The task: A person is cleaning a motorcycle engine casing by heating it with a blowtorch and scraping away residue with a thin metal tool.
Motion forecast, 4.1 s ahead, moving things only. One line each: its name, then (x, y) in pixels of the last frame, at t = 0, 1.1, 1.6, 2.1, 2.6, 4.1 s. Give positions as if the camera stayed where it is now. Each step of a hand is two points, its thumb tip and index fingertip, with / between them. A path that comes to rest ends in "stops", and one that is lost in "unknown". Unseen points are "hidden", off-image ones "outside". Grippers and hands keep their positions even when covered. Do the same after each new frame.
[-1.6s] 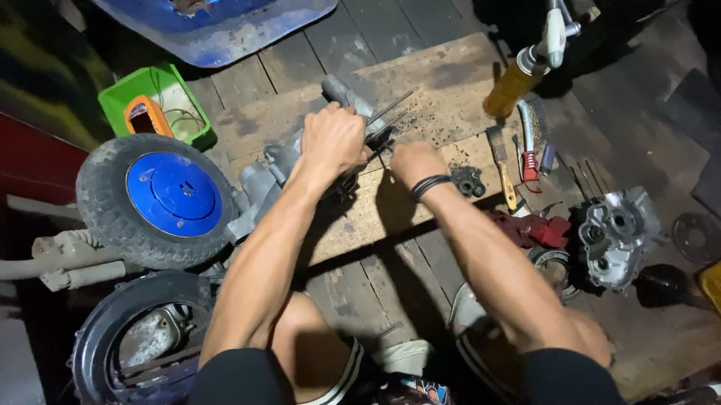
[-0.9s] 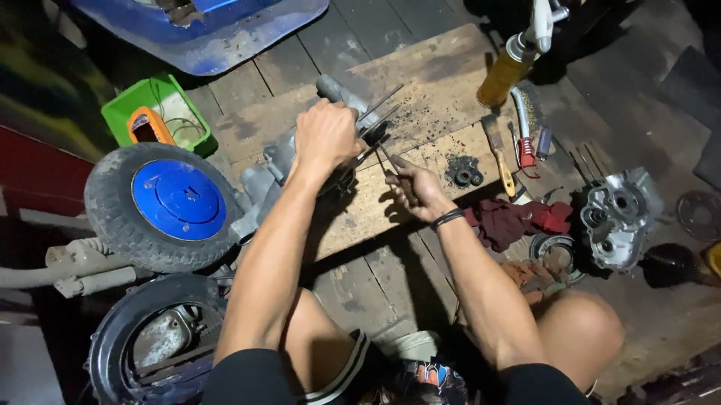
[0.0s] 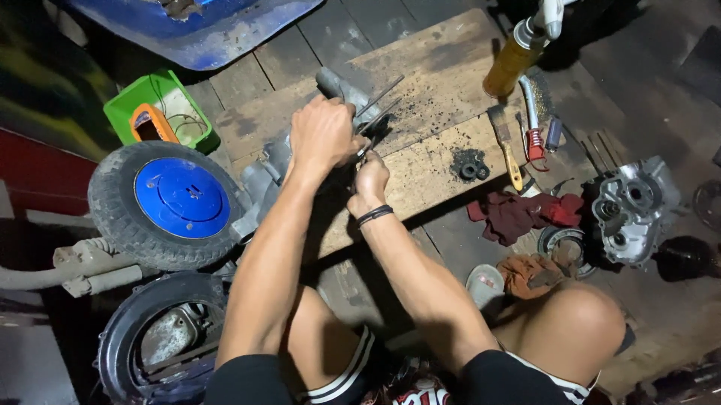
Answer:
thin metal scraping tool: (365, 154) (394, 132) (374, 108) (376, 123) (384, 166) (376, 166)
right hand: (363, 147)/(352, 148) (382, 136)/(390, 131) (366, 118)/(380, 106) (376, 145)/(381, 123) (387, 179)/(391, 163) (379, 168)/(379, 161)

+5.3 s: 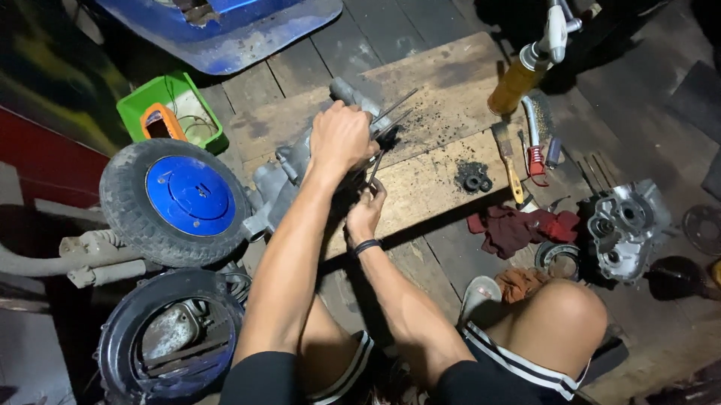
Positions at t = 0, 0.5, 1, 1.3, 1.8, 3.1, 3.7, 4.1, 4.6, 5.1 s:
thin metal scraping tool: (373, 172) (391, 175) (391, 178) (390, 178) (401, 176) (406, 170) (381, 166) (380, 173) (446, 164) (449, 172)
left hand: (371, 147)/(363, 134) (367, 146)/(361, 135) (368, 146)/(363, 134) (368, 146)/(363, 134) (367, 146)/(361, 132) (355, 146)/(352, 134) (353, 140)/(347, 130) (353, 139)/(347, 127) (359, 127)/(352, 116) (347, 149)/(343, 119)
right hand: (366, 189)/(372, 178) (385, 192)/(387, 184) (397, 195)/(394, 186) (396, 189)/(394, 180) (406, 196)/(406, 185) (417, 185)/(412, 181) (388, 186)/(387, 176) (391, 185)/(385, 174) (460, 195)/(462, 179) (466, 194)/(463, 179)

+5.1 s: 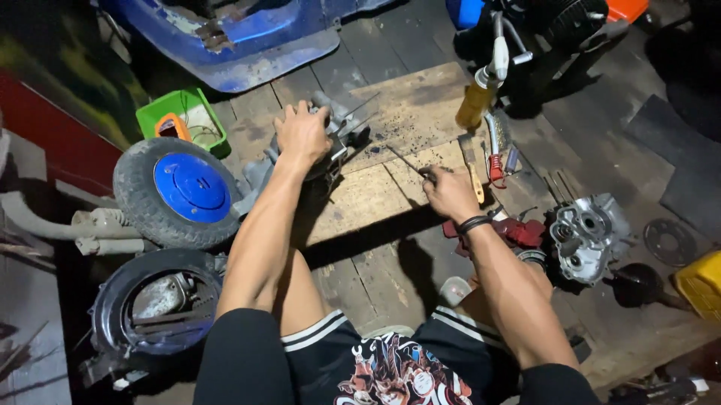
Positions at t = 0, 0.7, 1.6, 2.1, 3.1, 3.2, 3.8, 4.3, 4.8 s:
grey engine casing with long studs: (304, 152) (309, 157) (306, 153) (311, 152) stops
thin metal scraping tool: (413, 166) (415, 164) (411, 164) (412, 157) (405, 169) (406, 170) (411, 146) (409, 150) (409, 155)
left hand: (328, 143)/(325, 118) (319, 143)/(317, 110) (327, 147)/(325, 119) (339, 152)/(338, 130) (373, 142)/(366, 130) (369, 146)/(369, 125) (367, 155)/(351, 146) (364, 148)/(355, 139) (361, 142)/(352, 131)
right hand: (427, 184)/(426, 174) (424, 180)/(426, 173) (411, 181)/(411, 166) (428, 173)/(433, 170) (418, 184)/(413, 175) (417, 184)/(414, 174) (428, 157)/(422, 156) (441, 158)/(434, 160) (427, 165)/(419, 164)

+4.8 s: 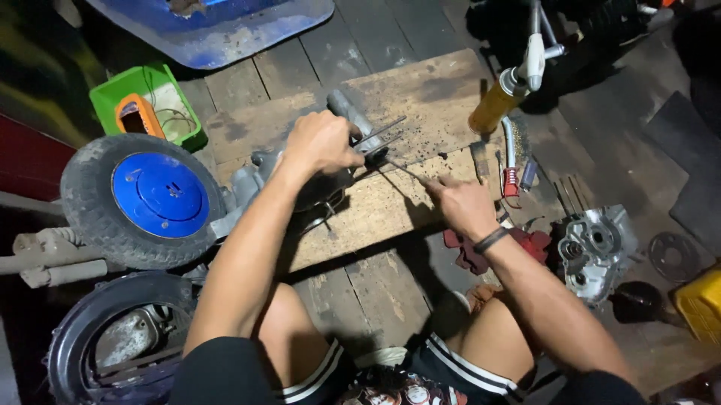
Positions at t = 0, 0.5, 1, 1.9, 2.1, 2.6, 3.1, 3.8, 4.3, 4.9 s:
thin metal scraping tool: (416, 177) (419, 179) (414, 183) (411, 182) (407, 181) (403, 165) (399, 154) (373, 154) (387, 156) (409, 173)
right hand: (437, 190)/(427, 187) (432, 198)/(430, 190) (430, 214)/(426, 197) (433, 219)/(420, 192) (427, 216)/(413, 191) (434, 185)/(413, 175) (424, 166)/(428, 165) (391, 163)/(394, 171) (397, 171)/(411, 169) (424, 192)/(419, 181)

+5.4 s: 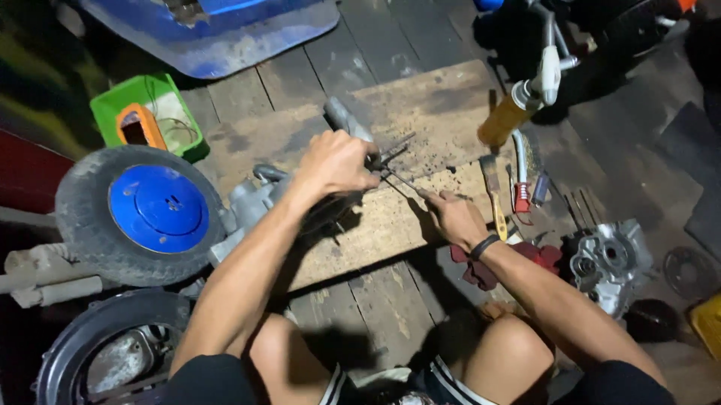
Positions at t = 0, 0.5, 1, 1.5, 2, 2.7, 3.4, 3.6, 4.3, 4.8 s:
grey engine casing with long studs: (309, 182) (302, 185) (304, 184) (304, 184) (302, 184) (300, 185) (303, 192) (305, 198) (299, 205) (298, 199)
thin metal scraping tool: (413, 188) (408, 171) (409, 158) (382, 151) (391, 148) (390, 147) (437, 201) (441, 216) (386, 221) (383, 207)
left hand: (384, 186)/(368, 172) (376, 174)/(359, 161) (377, 175)/(365, 153) (377, 175)/(364, 155) (375, 174)/(356, 157) (374, 176)/(361, 160) (374, 171)/(358, 153) (363, 173)/(347, 150) (332, 192)/(307, 161) (333, 191)/(307, 162)
right hand: (431, 213)/(425, 202) (429, 188)/(433, 184) (437, 157)/(433, 157) (397, 158)/(394, 146) (378, 127)/(382, 150) (377, 123)/(386, 147) (464, 170)/(461, 161) (457, 205)/(463, 197) (399, 241)/(398, 234) (395, 233)/(393, 227)

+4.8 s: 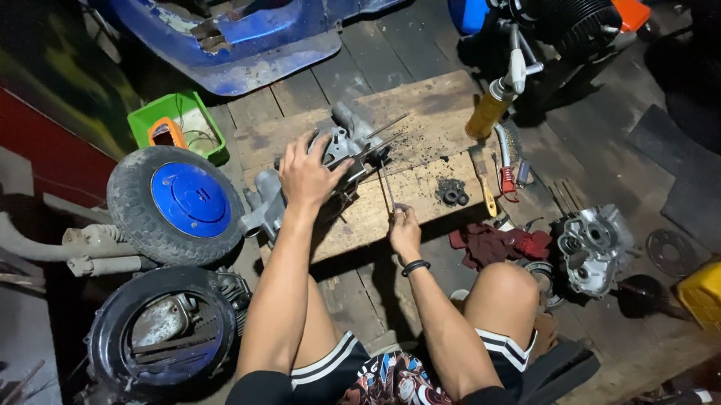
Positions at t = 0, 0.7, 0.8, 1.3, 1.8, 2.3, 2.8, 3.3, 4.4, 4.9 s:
thin metal scraping tool: (389, 190) (389, 183) (390, 186) (380, 194) (382, 188) (370, 186) (367, 184) (369, 180) (403, 163) (409, 168)
right hand: (401, 211)/(398, 208) (387, 197)/(382, 199) (388, 201)/(384, 203) (383, 210)/(378, 211) (385, 204)/(380, 205) (366, 202)/(361, 203) (359, 198)/(357, 198) (365, 195)/(360, 193) (414, 180)/(415, 182) (428, 187)/(432, 194)

